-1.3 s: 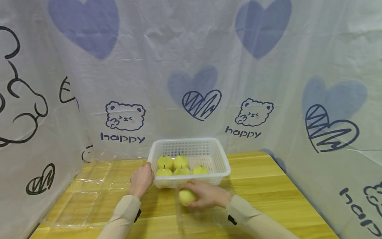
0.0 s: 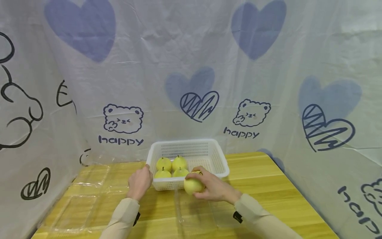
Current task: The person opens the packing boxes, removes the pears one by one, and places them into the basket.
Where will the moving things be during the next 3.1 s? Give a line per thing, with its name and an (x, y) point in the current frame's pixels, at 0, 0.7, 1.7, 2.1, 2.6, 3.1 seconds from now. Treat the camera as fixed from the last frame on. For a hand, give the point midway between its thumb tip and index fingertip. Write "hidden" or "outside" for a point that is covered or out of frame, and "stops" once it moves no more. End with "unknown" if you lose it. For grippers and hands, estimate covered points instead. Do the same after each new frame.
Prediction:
yellow pear: (193, 185) (208, 165) (213, 162) (211, 163) (208, 166) hidden
right hand: (189, 183) (202, 164) (206, 161) (205, 162) (203, 165) unknown

